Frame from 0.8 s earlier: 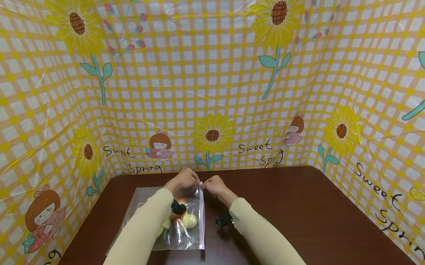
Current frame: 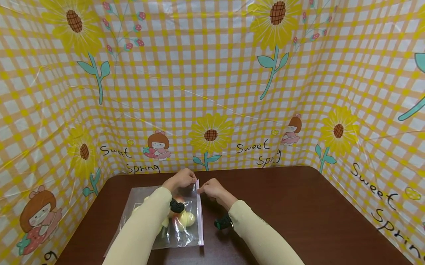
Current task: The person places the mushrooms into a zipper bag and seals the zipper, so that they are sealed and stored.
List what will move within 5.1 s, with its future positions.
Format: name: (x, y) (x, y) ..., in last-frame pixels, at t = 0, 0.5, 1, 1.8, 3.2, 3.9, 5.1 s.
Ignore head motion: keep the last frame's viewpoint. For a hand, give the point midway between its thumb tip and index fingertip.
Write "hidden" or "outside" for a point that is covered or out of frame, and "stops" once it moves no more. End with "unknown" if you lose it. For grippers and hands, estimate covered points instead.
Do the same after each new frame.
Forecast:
left hand: (207, 181) (208, 180) (207, 179) (207, 177) (206, 175) stops
right hand: (211, 192) (211, 194) (211, 198) (210, 200) (213, 210) (215, 219) (213, 233)

